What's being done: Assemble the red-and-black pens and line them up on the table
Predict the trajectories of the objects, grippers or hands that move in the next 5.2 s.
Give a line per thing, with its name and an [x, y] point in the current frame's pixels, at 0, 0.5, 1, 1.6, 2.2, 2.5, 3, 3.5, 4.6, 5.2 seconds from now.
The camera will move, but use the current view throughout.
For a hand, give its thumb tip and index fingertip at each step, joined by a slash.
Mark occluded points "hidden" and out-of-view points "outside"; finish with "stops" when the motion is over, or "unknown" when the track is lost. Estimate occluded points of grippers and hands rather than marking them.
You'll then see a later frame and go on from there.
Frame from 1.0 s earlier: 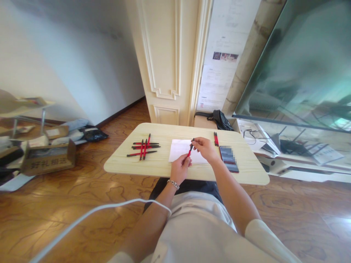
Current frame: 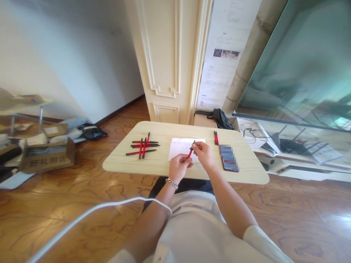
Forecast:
red-and-black pen: [190, 154] [191, 156] [192, 157] [193, 157] [193, 156] [193, 157] [193, 157] [193, 158] [216, 151] [217, 153]
left hand: [193, 158]/[191, 158] [194, 160]/[192, 159] [195, 161]/[193, 160] [196, 161]/[194, 161] [196, 161]/[194, 161] [196, 162]/[194, 162] [196, 162]/[194, 161] [197, 162]/[194, 162] [185, 161]/[187, 161] [186, 161]/[188, 162]
right hand: [193, 145]/[193, 147] [192, 145]/[193, 149] [197, 144]/[195, 147] [197, 146]/[195, 148] [198, 145]/[194, 147] [197, 145]/[195, 148] [198, 146]/[194, 148] [198, 146]/[194, 148] [229, 140]/[216, 146] [230, 140]/[221, 148]

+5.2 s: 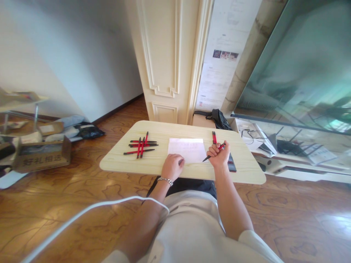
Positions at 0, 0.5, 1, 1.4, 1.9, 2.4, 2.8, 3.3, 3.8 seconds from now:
red-and-black pen: [215, 153] [213, 148] [207, 150] [206, 151] [207, 150] [209, 150] [218, 147] [220, 147] [215, 149]
right hand: [228, 140]/[219, 148] [220, 140]/[209, 146] [200, 151]/[200, 152] [201, 151]/[200, 153] [202, 151]/[201, 152] [203, 148]/[202, 151] [217, 140]/[212, 145] [232, 139]/[219, 143] [227, 137]/[221, 138]

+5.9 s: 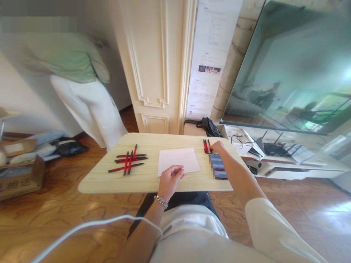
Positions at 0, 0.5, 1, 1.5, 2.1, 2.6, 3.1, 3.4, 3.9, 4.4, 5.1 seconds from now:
red-and-black pen: [135, 152] [135, 152] [135, 152] [135, 152] [135, 151] [166, 162] [183, 170] [183, 172] [184, 171] [186, 170] [182, 171]
left hand: [184, 171]/[184, 168] [185, 172]/[185, 170] [179, 173]/[179, 170] [137, 162]/[137, 162] [137, 152]/[135, 152] [166, 162]/[166, 167] [180, 171]/[182, 174] [175, 171]/[176, 173] [174, 172]/[175, 172] [176, 172]/[176, 171] [185, 170]/[184, 173]

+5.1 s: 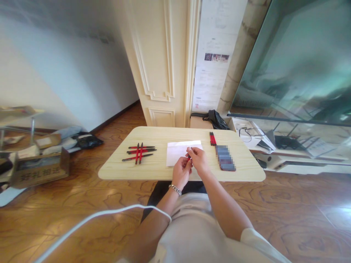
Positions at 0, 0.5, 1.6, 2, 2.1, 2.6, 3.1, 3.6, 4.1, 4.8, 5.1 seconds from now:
red-and-black pen: [189, 161] [189, 165] [188, 168] [189, 168] [189, 168] [189, 169] [185, 175] [178, 179] [180, 178] stops
black pen tip section: hidden hidden [189, 155] [190, 154] [191, 154] [191, 155] [190, 145] [180, 154] stops
thin pen refill: hidden hidden hidden hidden hidden hidden [188, 157] [179, 162] [182, 161] [184, 158] [189, 154]
left hand: [192, 160]/[191, 163] [191, 161]/[190, 167] [192, 162]/[193, 164] [192, 162]/[193, 162] [192, 162]/[192, 161] [192, 162]/[192, 162] [189, 165]/[190, 164] [181, 167]/[181, 165] [183, 166]/[184, 165] stops
right hand: [189, 149]/[187, 153] [191, 149]/[186, 154] [191, 152]/[190, 154] [191, 152]/[190, 154] [191, 152]/[189, 154] [191, 154]/[189, 153] [190, 144]/[189, 144] [180, 155]/[181, 155] [183, 156]/[183, 160] [187, 156]/[189, 157] [187, 152]/[187, 157]

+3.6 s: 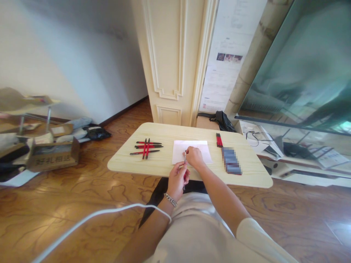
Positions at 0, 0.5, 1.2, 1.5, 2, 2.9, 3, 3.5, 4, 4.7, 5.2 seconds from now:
red-and-black pen: [184, 177] [186, 177] [187, 177] [187, 177] [189, 179] [191, 178] [191, 178] [193, 178] [193, 180] [194, 169] [205, 155]
thin pen refill: [185, 160] [189, 159] [190, 157] [195, 154] [198, 148] [198, 154] stops
left hand: [187, 165]/[187, 164] [190, 165]/[190, 164] [192, 166]/[192, 165] [192, 166]/[192, 164] [195, 168]/[195, 167] [194, 165]/[191, 161] [194, 165]/[191, 161] [196, 167]/[193, 161] [196, 167]/[196, 165] [196, 164]/[193, 160] [195, 165]/[193, 161]
right hand: [185, 153]/[186, 154] [190, 154]/[189, 159] [192, 155]/[194, 156] [194, 151]/[193, 156] [198, 147]/[197, 151] [195, 163]/[193, 169] [195, 163]/[193, 170] [196, 166]/[193, 171] [201, 151]/[200, 154] [196, 170]/[196, 168] [205, 153]/[206, 154]

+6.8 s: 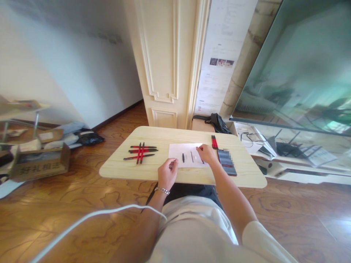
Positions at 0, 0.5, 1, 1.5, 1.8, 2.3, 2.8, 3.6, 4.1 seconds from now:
red-and-black pen: [200, 155] [186, 157] [187, 159] stops
thin pen refill: [192, 157] [192, 157] [192, 157] [192, 157] [192, 157] [192, 157] [192, 154] [192, 148] [192, 148]
left hand: [179, 162]/[178, 162] [189, 160]/[189, 159] stops
right hand: [197, 148]/[199, 152] [195, 151]/[193, 152] [197, 156]/[196, 157] [193, 152]/[191, 150] [192, 156]/[190, 153] [195, 153]/[193, 152] [194, 155]/[194, 156] [192, 150]/[191, 150] [192, 151]/[191, 153]

